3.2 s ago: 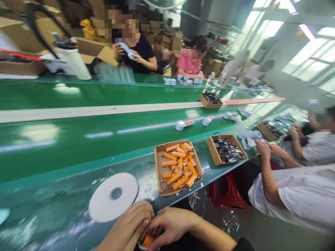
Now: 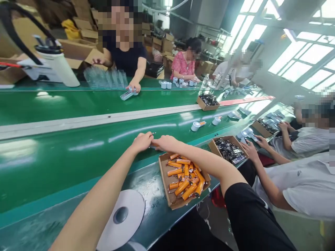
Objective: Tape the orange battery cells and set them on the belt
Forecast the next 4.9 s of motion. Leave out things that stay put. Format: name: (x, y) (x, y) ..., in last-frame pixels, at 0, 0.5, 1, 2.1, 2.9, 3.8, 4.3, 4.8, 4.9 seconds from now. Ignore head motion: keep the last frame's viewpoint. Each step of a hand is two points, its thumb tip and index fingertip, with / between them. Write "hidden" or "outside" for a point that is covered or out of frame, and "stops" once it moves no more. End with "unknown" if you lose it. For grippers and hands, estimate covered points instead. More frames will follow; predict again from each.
white tape roll: (120, 218) (120, 218) (120, 214) (150, 194) (152, 201) (190, 229) (127, 217) stops
light blue fan housing: hidden hidden hidden outside outside outside outside (125, 155) (130, 152)
orange battery cell: hidden hidden hidden (177, 164) (174, 187) hidden hidden (169, 148) (159, 141)
left hand: (152, 135)/(153, 140) (151, 149)/(150, 144) (122, 233)/(127, 209) (146, 224)/(152, 198) (142, 220)/(158, 202) (181, 238)/(182, 219) outside (110, 161)/(125, 156) (118, 156)/(130, 153)
right hand: (156, 149)/(156, 142) (167, 154)/(165, 152) (180, 218)/(175, 192) (179, 164)/(183, 157) (177, 191)/(176, 180) unknown

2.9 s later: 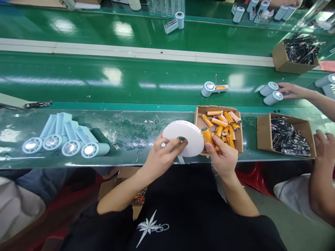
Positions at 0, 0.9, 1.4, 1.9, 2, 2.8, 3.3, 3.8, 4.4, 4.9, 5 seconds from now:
white tape roll: (183, 139) (206, 175) (164, 140) (164, 140) (164, 140) (164, 140) (165, 141) (157, 116) (147, 132) (176, 134) (175, 136)
light blue fan housing: (93, 145) (93, 145) (86, 141) (170, 93) (174, 92) (179, 92) (177, 84) stops
orange battery cell: (207, 137) hidden hidden (220, 92) (209, 82) (193, 79) (183, 78) stops
left hand: (173, 147)/(187, 143) (196, 175)/(201, 165) (112, 143)/(95, 141) (158, 96)/(170, 97) (165, 94)/(174, 96) (180, 89)/(183, 89) (172, 141)/(178, 128) (159, 134)/(159, 121) (159, 144)/(153, 131) (173, 150)/(176, 138) (171, 149)/(176, 138)

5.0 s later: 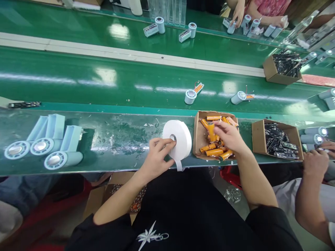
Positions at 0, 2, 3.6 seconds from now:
white tape roll: (176, 139) (165, 147) (165, 147)
light blue fan housing: (64, 152) (134, 111) hidden
orange battery cell: (212, 132) (243, 138) (196, 92)
left hand: (171, 153)/(177, 142) (136, 121)/(135, 115) unknown
right hand: (211, 127)/(204, 127) (238, 140)/(250, 130) (193, 100)/(190, 96)

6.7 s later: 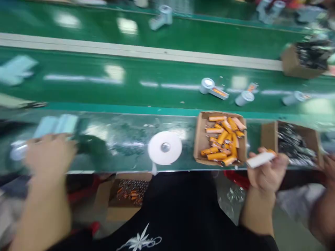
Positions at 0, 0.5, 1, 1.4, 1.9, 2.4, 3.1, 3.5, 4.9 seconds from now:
white tape roll: (165, 148) (165, 148) (165, 148) (165, 148) (165, 148) (162, 146) (173, 134) (181, 143) (185, 146)
light blue fan housing: hidden (114, 107) (181, 93) (183, 93) (186, 88) (200, 85) stops
orange battery cell: (261, 159) (253, 152) (206, 94) (188, 91) (193, 91) (208, 82) stops
orange battery cell: hidden hidden hidden hidden hidden hidden hidden (239, 136) (217, 135)
right hand: (261, 161)/(273, 161) (252, 157)/(268, 163) (207, 101)/(211, 91) (188, 97)/(189, 93) (191, 95)/(191, 88) (230, 171)/(225, 170) (215, 134)/(216, 129) (249, 131)/(242, 123) (224, 140)/(230, 123)

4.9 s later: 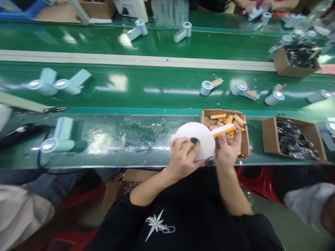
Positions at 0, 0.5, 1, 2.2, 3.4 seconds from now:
white tape roll: (194, 142) (163, 137) (163, 137) (163, 137) (179, 139)
light blue fan housing: (59, 138) (59, 138) (181, 93) (194, 97) (205, 94)
orange battery cell: (224, 130) (212, 107) (196, 78) (195, 98) (212, 98)
left hand: (207, 160)/(204, 146) (110, 123)/(99, 120) (172, 102)/(174, 99) (191, 85)/(191, 83) (178, 156)/(181, 144)

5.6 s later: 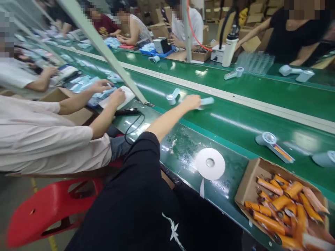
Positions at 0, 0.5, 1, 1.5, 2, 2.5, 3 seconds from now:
white tape roll: (210, 163) (210, 163) (210, 163) (210, 163) (208, 153) (216, 164) (224, 169)
light blue fan housing: (203, 102) (230, 125) (234, 126) (241, 127) (261, 137) stops
orange battery cell: hidden (253, 129) (241, 124) (247, 131) (268, 143) stops
left hand: (203, 105)/(202, 105) (229, 122)/(228, 121) (235, 118)/(236, 119) (236, 119)/(238, 119) (201, 168)/(212, 163) (212, 173)/(223, 172) (213, 173)/(230, 177)

